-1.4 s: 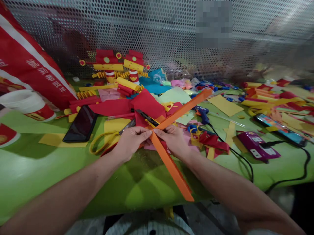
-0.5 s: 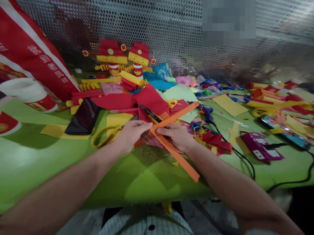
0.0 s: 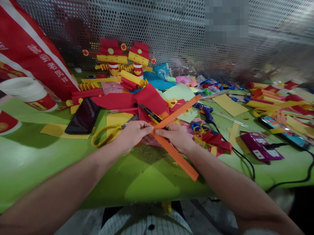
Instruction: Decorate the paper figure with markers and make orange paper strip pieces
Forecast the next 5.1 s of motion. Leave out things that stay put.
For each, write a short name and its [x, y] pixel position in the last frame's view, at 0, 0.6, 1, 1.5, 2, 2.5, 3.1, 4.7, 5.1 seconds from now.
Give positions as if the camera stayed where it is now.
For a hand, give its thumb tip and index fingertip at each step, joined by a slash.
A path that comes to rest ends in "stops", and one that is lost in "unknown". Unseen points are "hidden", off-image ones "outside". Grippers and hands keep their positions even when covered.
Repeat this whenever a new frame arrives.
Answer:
folded orange paper strips: [157, 131] [158, 128] [151, 138] [149, 136] [152, 136] [149, 125] [154, 128] stops
left hand: [153, 129]/[155, 133] [154, 130]/[153, 133] [151, 125]/[151, 129] [155, 124]/[152, 126] [156, 129]/[155, 130] [149, 121]/[147, 121] [157, 128]/[153, 127] [155, 123]/[155, 125] [155, 123]/[155, 127]
right hand: [154, 133]/[153, 134] [157, 129]/[153, 131] [155, 132]/[149, 124] [156, 131]/[148, 123] [158, 127]/[157, 134] [159, 139]/[154, 141] [159, 128]/[158, 131] [159, 123]/[159, 127] [159, 124]/[159, 128]

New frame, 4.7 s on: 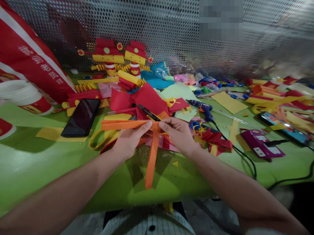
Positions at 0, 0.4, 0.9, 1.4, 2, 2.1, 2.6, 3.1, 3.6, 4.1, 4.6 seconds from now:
left hand: [153, 124]/[153, 125] [154, 124]/[153, 128] [151, 123]/[149, 125] [154, 125]/[153, 128] [159, 132]/[159, 130] [160, 132]/[161, 131] [157, 132]/[159, 132] [153, 126]/[152, 128] [158, 129]/[156, 135] [154, 130]/[154, 135] [154, 127]/[152, 134]
right hand: [158, 124]/[157, 127] [157, 125]/[157, 129] [158, 129]/[154, 127] [153, 129]/[157, 131] [153, 132]/[157, 130] [154, 130]/[156, 129] [157, 126]/[156, 129] [157, 126]/[156, 131] [154, 128]/[157, 133] [152, 131]/[153, 134] [151, 132]/[151, 132]

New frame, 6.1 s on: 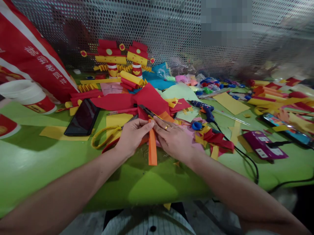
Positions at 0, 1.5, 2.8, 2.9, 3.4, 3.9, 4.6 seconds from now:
folded orange paper strips: [152, 135] [152, 132] [150, 132] [149, 132] [152, 131] [150, 130] [155, 125]
left hand: [156, 124]/[151, 126] [161, 135]/[157, 137] [158, 135]/[155, 141] [158, 135]/[154, 141] [158, 131]/[157, 130] [154, 125]/[152, 125] [155, 128]/[156, 131]
right hand: [157, 132]/[148, 124] [155, 138]/[159, 138] [157, 129]/[164, 140] [157, 128]/[165, 139] [156, 128]/[163, 137] [156, 133]/[152, 134] [156, 129]/[160, 134]

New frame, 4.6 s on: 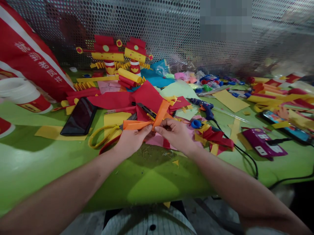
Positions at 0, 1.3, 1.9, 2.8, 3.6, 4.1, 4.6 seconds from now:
folded orange paper strips: [153, 124] [156, 125] [161, 130] [161, 127] stops
left hand: [153, 126]/[154, 130] [159, 132]/[157, 131] [153, 129]/[158, 129] [157, 131]/[158, 123] [161, 134]/[157, 124] [160, 134]/[157, 126] [156, 132]/[156, 120]
right hand: [155, 128]/[159, 133] [154, 125]/[159, 133] [157, 125]/[157, 130] [154, 125]/[157, 127] [163, 122]/[164, 126] [164, 122]/[164, 126] [158, 122]/[159, 127]

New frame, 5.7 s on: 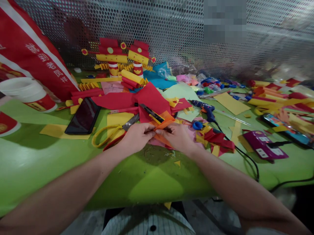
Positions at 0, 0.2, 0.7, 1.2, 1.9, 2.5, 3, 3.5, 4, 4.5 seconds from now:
folded orange paper strips: [160, 130] [160, 130] [155, 135] [155, 134] [155, 124] [161, 126] [157, 134] [154, 135] [156, 129] [157, 132]
left hand: [155, 135]/[160, 136] [156, 133]/[161, 134] [153, 128]/[157, 126] [156, 125]/[155, 127] [153, 121]/[150, 120] [160, 130]/[159, 127] [159, 129]/[160, 130] [158, 124]/[154, 130] [155, 122]/[156, 124] [157, 126]/[158, 127]
right hand: [156, 130]/[160, 136] [157, 129]/[158, 135] [159, 133]/[150, 128] [161, 132]/[151, 127] [158, 125]/[157, 130] [160, 127]/[155, 129] [162, 129]/[154, 130] [158, 132]/[152, 128] [164, 123]/[162, 123] [159, 131]/[156, 130]

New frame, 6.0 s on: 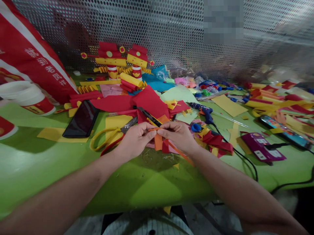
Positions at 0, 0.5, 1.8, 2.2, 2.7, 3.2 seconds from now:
left hand: [159, 134]/[158, 134] [155, 128]/[155, 129] [157, 136]/[161, 134] [158, 139]/[156, 130] [154, 125]/[154, 128] [160, 130]/[154, 132]

